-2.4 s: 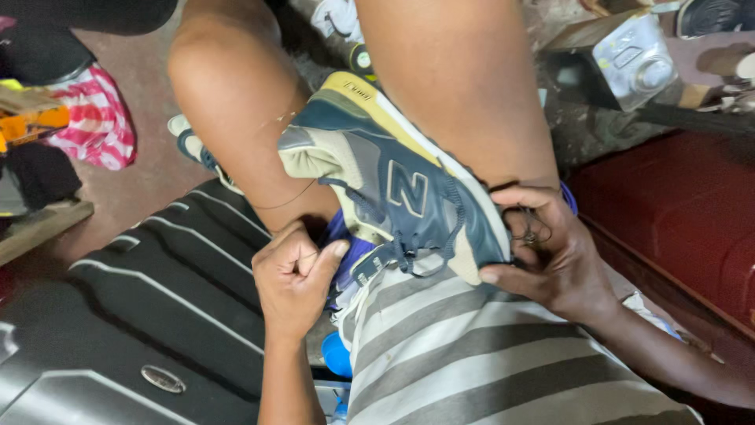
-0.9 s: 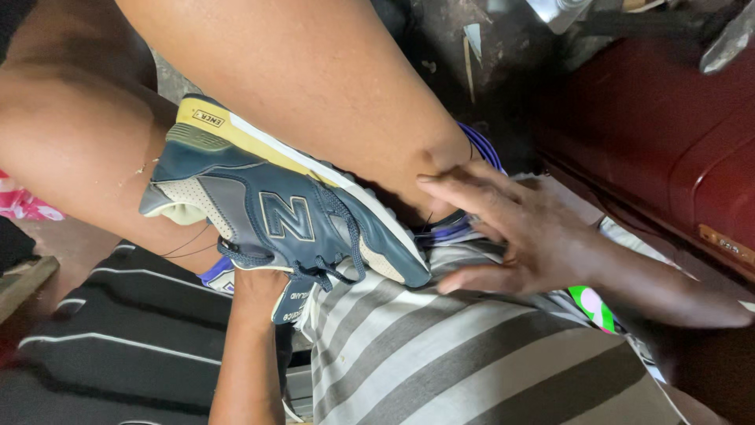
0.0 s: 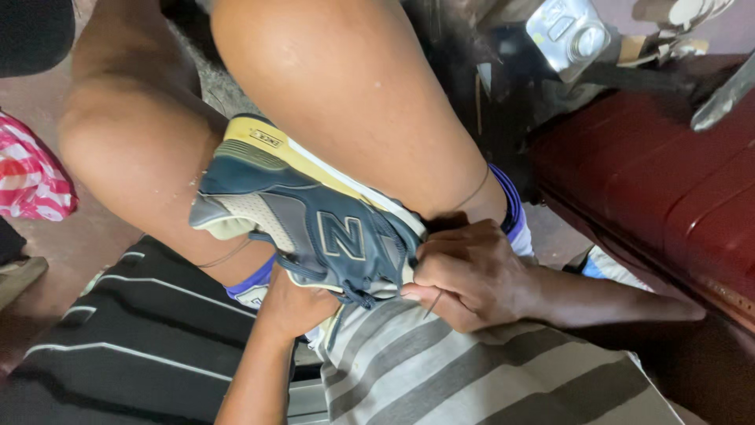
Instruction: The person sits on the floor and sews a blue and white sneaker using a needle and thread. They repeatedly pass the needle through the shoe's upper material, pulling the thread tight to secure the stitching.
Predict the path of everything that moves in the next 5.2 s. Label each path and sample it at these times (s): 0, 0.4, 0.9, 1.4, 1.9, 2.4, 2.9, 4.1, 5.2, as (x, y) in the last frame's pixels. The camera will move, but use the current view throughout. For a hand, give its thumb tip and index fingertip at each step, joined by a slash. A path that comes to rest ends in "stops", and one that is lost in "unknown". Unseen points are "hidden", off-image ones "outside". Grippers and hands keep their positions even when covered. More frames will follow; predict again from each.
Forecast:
blue and white sneaker: (319, 218) (324, 214) (343, 245) (339, 240) (343, 231) (333, 221) (323, 208) (313, 219) (313, 215)
sewing awl needle: (434, 303) (461, 290) (508, 267) (487, 245) (427, 317) (394, 326) (416, 287) (434, 273) hidden
black thread: (224, 256) (225, 255) (525, 199) (440, 224) (493, 218) (448, 211) stops
left hand: (341, 280)/(345, 251) (332, 315)/(343, 260) (347, 315)/(336, 216) (305, 308)/(316, 206) (323, 311)/(335, 212) (337, 317)/(333, 207) (396, 297)/(378, 237) (416, 297)/(380, 264) (419, 296)/(385, 270)
right hand: (406, 292)/(437, 284) (437, 265)/(457, 276) (506, 273)/(488, 284) (505, 233)/(474, 241) (421, 318)/(388, 308) (419, 330)/(371, 328) (456, 287)/(418, 280) (463, 274)/(441, 268) (461, 280)/(437, 268)

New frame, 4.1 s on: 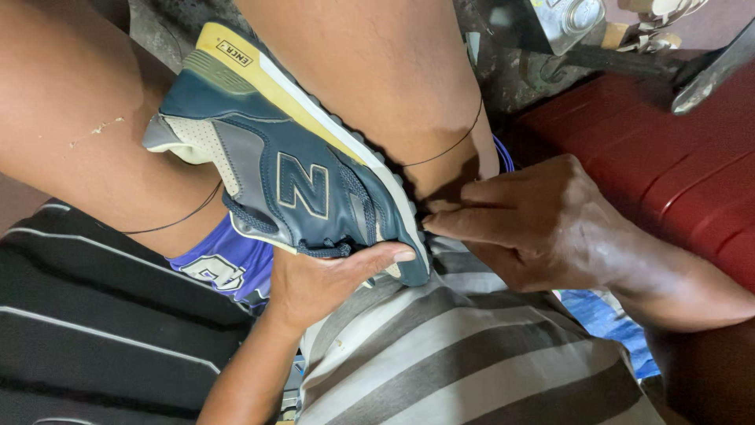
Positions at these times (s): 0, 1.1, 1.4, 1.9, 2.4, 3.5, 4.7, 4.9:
blue and white sneaker: (295, 165) (295, 160) (300, 165) (304, 165) (302, 167) (299, 160) (338, 171) (322, 158)
black thread: (454, 144) (454, 144) (454, 144) (454, 144) (454, 144) (454, 144) (182, 228) (133, 234)
left hand: (404, 257)/(366, 221) (408, 256)/(373, 227) (406, 264)/(380, 223) (401, 261)/(382, 228) (397, 266)/(387, 232) (417, 248)/(384, 228) (87, 274)/(102, 287) (41, 303)/outside
right hand: (456, 233)/(437, 223) (455, 239)/(431, 225) (466, 243)/(455, 236) (448, 251)/(451, 232) (435, 249)/(473, 240) (469, 247)/(443, 211) (480, 218)/(474, 210) (517, 232)/(469, 207)

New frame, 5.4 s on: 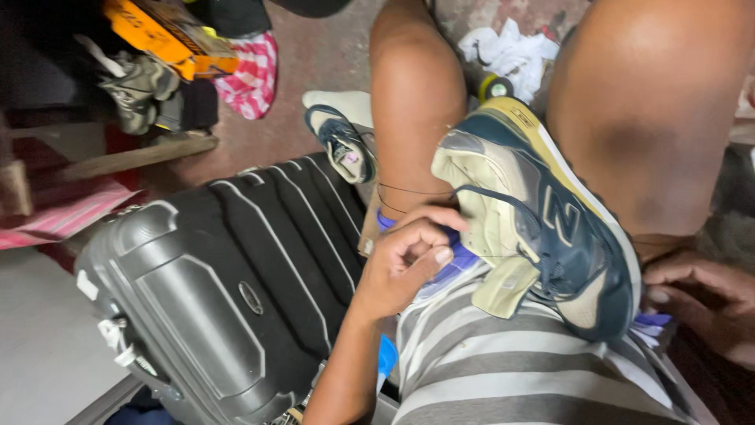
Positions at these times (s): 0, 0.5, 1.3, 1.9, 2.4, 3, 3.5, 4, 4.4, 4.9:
blue and white sneaker: (543, 215) (534, 213) (527, 215) (489, 191) (468, 199) (463, 193) (482, 192) (573, 162) stops
sewing awl needle: hidden hidden hidden hidden hidden (618, 274) (635, 272) (670, 282) (631, 289) (619, 281)
black thread: (415, 192) (410, 203) (405, 202) (381, 194) (592, 229) (607, 221) (591, 225) (626, 214) (663, 214) (649, 212)
left hand: (444, 256)/(441, 256) (525, 248)/(531, 235) (542, 248)/(543, 237) (495, 248)/(497, 234) (456, 257)/(471, 227) (458, 250)/(466, 226) (475, 232)/(474, 211) (529, 258)/(535, 237) (647, 269)/(650, 255) (596, 253)/(609, 232)
right hand: (655, 296)/(643, 280) (655, 279)/(638, 270) (648, 278)/(631, 274) (616, 279)/(612, 258) (602, 287)/(611, 271) (588, 284)/(660, 290) (616, 283)/(691, 300) (623, 294)/(699, 295) (611, 325)/(661, 293) (598, 281)/(602, 276)

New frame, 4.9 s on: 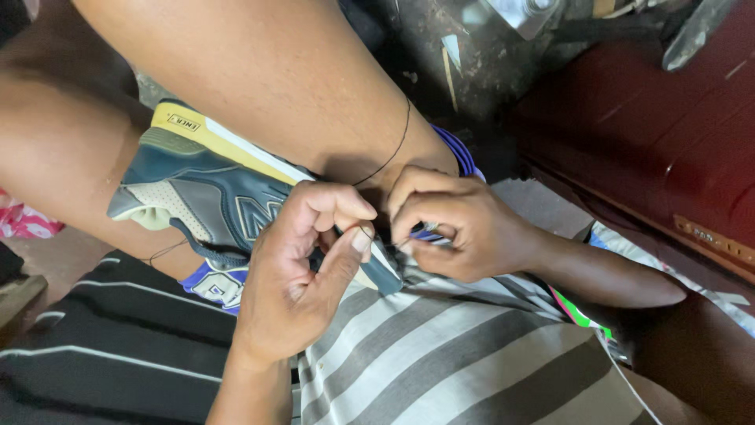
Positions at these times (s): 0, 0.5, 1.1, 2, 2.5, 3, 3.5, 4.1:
blue and white sneaker: (230, 195) (230, 195) (230, 195) (230, 195) (230, 195) (230, 195) (262, 207) (253, 218)
sewing awl needle: (425, 230) (436, 219) (488, 222) hidden hidden (450, 200) (444, 212) (441, 207)
black thread: (383, 165) (382, 155) (391, 199) (431, 187) (425, 174) (414, 193) (202, 237) (184, 247)
left hand: (366, 233)/(360, 209) (346, 241)/(362, 213) (382, 252)/(396, 198) (423, 280)/(398, 144) (428, 270)/(400, 123) (206, 305)/(206, 283) (220, 253)/(224, 269) (291, 249)/(273, 231)
right hand: (408, 241)/(406, 237) (407, 247)/(402, 233) (473, 255)/(482, 264) (590, 35)/(597, 27) (461, 225)/(441, 195) (439, 229)/(411, 175) (413, 270)/(406, 183) (416, 256)/(412, 170)

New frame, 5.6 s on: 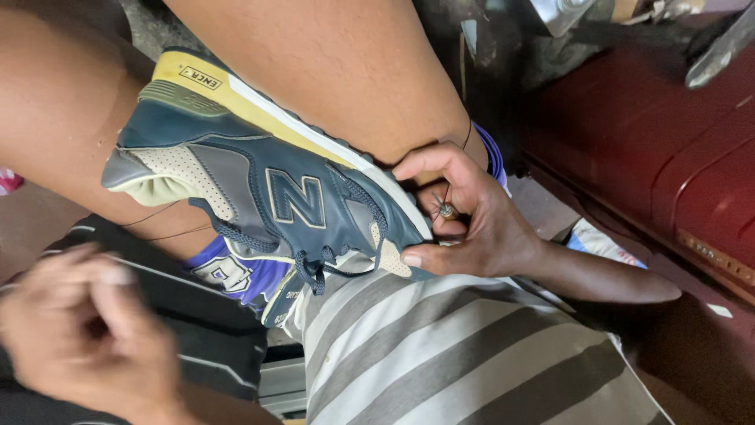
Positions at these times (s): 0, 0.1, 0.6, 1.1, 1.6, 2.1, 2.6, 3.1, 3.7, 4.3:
blue and white sneaker: (277, 179) (275, 183) (262, 196) (257, 195) (266, 196) (270, 183) (257, 182) (275, 173) (312, 235) (310, 244)
sewing awl needle: (446, 210) (441, 212) (485, 222) (527, 210) (502, 194) (446, 238) (399, 243) (450, 165) (489, 189) (456, 182)
black thread: (153, 217) (149, 222) (443, 157) (462, 154) (458, 144) (428, 123) (416, 137) (425, 93) (521, 178) (422, 216)
left hand: (165, 273)/(153, 275) (243, 265)/(240, 256) (284, 248)/(272, 221) (286, 244)/(274, 218) (291, 261)/(274, 226) (307, 253)/(309, 227) (315, 257)/(305, 226) (362, 248)/(395, 237) (337, 302)/(316, 209) (356, 271)/(342, 203)
right hand: (411, 257)/(404, 178) (407, 260)/(395, 180) (471, 274)/(438, 173) (469, 240)/(445, 178) (456, 218)/(461, 221) (399, 262)/(416, 256) (367, 244)/(393, 240) (436, 173)/(440, 193) (499, 184)/(493, 203) (493, 146)/(479, 148)

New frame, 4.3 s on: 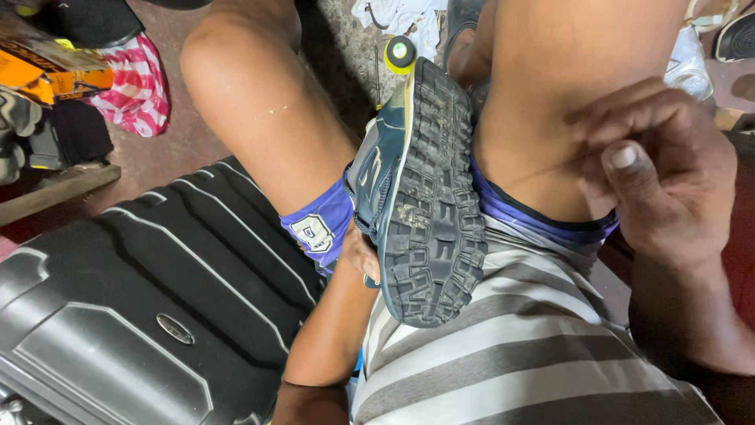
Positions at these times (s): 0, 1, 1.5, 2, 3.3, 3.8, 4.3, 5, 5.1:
blue and white sneaker: (419, 195) (402, 172) (396, 167) (400, 159) (386, 154) (391, 157) (389, 155) (390, 151) (398, 151)
sewing awl needle: (572, 165) (432, 254) (445, 239) (459, 231) hidden hidden hidden hidden hidden
black thread: (554, 169) (518, 140) stops
left hand: (436, 241)/(439, 182) (380, 280)/(385, 268) (405, 270)/(409, 193) (433, 257)/(435, 208) (461, 257)/(446, 233) (482, 250)/(463, 226) (478, 250)/(469, 233) (399, 244)/(391, 206) (333, 213)/(332, 199)
right hand: (619, 138)/(603, 140) (485, 267)/(448, 244) (498, 255)/(462, 227) (493, 251)/(474, 226) (546, 224)/(504, 204) (540, 237)/(512, 208) (530, 228)/(513, 222) (529, 225)/(510, 210) (537, 222)/(511, 209)

